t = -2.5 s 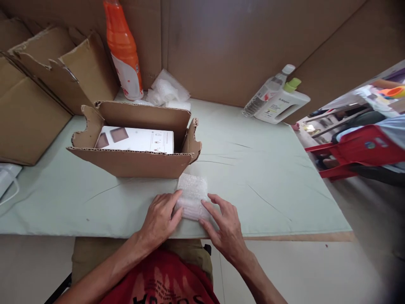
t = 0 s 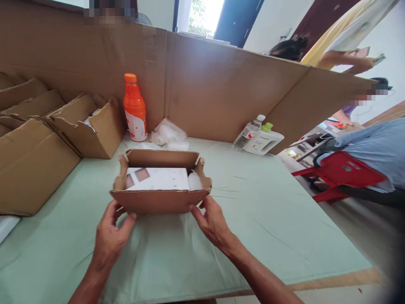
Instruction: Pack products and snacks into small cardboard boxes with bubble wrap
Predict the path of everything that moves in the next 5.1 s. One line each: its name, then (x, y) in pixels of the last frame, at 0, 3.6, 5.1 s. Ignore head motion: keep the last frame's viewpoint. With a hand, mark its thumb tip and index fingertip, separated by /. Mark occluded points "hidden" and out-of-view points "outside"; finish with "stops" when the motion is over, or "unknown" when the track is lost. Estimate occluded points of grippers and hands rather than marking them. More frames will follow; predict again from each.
cardboard box with white product carton: (161, 183) (296, 161) (296, 161)
cardboard box with purple tissue packs: (89, 127) (50, 189) hidden
long bubble wrap sheet: hidden (153, 164) (216, 181)
left hand: (136, 211)/(128, 199) (11, 227)/outside unknown
right hand: (194, 207)/(193, 199) (184, 219)/(177, 208) (253, 176)/(253, 175)

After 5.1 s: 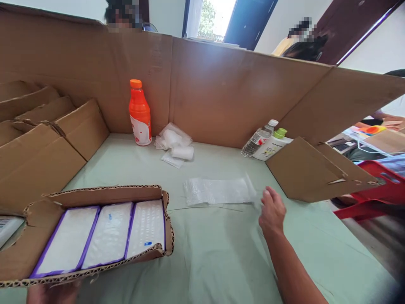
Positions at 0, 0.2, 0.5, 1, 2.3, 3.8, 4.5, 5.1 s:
cardboard box with purple tissue packs: hidden (104, 231) (133, 215) (156, 182) (154, 188) stops
long bubble wrap sheet: (220, 190) (227, 192) (227, 192) (235, 189) (208, 253) (204, 241) (160, 177) (156, 175)
right hand: (262, 187)/(262, 186) (229, 213)/(226, 200) (182, 242)/(177, 213) (202, 203)/(194, 194) (222, 239)/(223, 239) (240, 234)/(245, 207) (184, 173)/(184, 179) (174, 173)/(168, 182)

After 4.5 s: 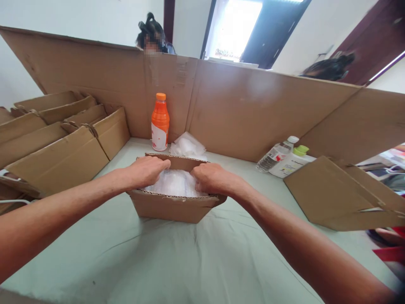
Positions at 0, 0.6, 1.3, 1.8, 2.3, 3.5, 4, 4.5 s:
cardboard box with purple tissue packs: (176, 193) (176, 193) (174, 186) (249, 248) (326, 278) hidden hidden (338, 239)
cardboard box with white product carton: (57, 160) (57, 160) (57, 160) (57, 160) (57, 160) (57, 160) (71, 163) (160, 196)
long bubble wrap sheet: (176, 183) (173, 181) (176, 174) (176, 174) (176, 174) hidden hidden hidden
left hand: (154, 174)/(161, 176) (166, 174)/(157, 180) (151, 199)/(142, 188) (181, 253)/(179, 231) (217, 267)/(212, 235) (152, 220)/(160, 208) (55, 152)/(60, 135) (128, 218)/(150, 205)
right hand: (199, 181)/(199, 188) (191, 181)/(184, 189) (194, 216)/(198, 203) outside/(271, 274) outside unknown

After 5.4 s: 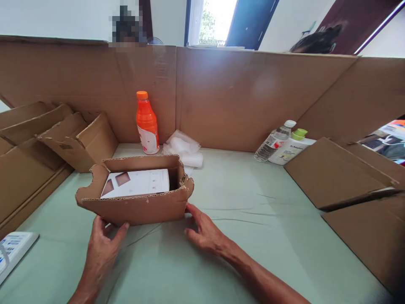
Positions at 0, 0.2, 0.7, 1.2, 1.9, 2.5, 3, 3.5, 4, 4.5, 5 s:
cardboard box with white product carton: (138, 193) (155, 187) (154, 188) (151, 188) stops
curled bubble wrap strip: (192, 160) (192, 160) (209, 140) (230, 278) (195, 282) (190, 277) (192, 279) (191, 279) (192, 297) (192, 295) outside
left hand: (126, 220)/(112, 211) (136, 216)/(123, 209) (134, 217)/(125, 208) unknown
right hand: (189, 233)/(177, 202) (204, 184)/(196, 180) (219, 147)/(217, 138) (257, 290)/(258, 297) outside/(223, 298) (206, 226)/(203, 227) outside outside outside outside/(189, 296) outside

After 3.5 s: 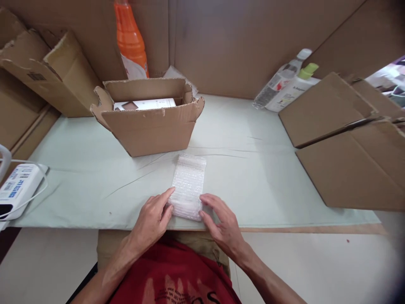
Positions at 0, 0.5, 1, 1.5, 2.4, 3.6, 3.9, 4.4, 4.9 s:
cardboard box with white product carton: (151, 118) (151, 118) (151, 118) (151, 118) (151, 118) (151, 118) (151, 118) (151, 118) (222, 148)
curled bubble wrap strip: (188, 187) (189, 196) (188, 196) (176, 201) (184, 190) (186, 107) stops
left hand: (169, 206)/(176, 190) (172, 214)/(181, 197) (170, 206)/(160, 187) (171, 202)/(164, 181) (171, 194)/(178, 168) (158, 164)/(161, 157) (158, 163)/(161, 157) (132, 155)/(118, 142) (177, 173)/(172, 162)
right hand: (203, 214)/(197, 206) (197, 217)/(191, 208) (192, 204)/(187, 196) (188, 200)/(187, 199) (193, 187)/(190, 177) (187, 101)/(184, 103) (184, 100)/(182, 104) (200, 134)/(201, 124) (241, 178)/(245, 182)

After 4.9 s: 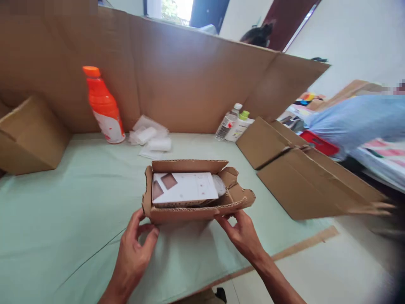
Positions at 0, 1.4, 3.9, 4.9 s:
cardboard box with white product carton: (192, 193) (253, 150) (246, 143) (246, 143)
cardboard box with red snack packets: (32, 137) hidden (68, 178) (122, 185)
left hand: (153, 225)/(147, 211) (212, 202)/(210, 192) (14, 206)/(29, 199) (117, 215)/(98, 209)
right hand: (215, 214)/(220, 216) (247, 167)/(274, 160) (208, 189)/(208, 183) (190, 200)/(181, 198)

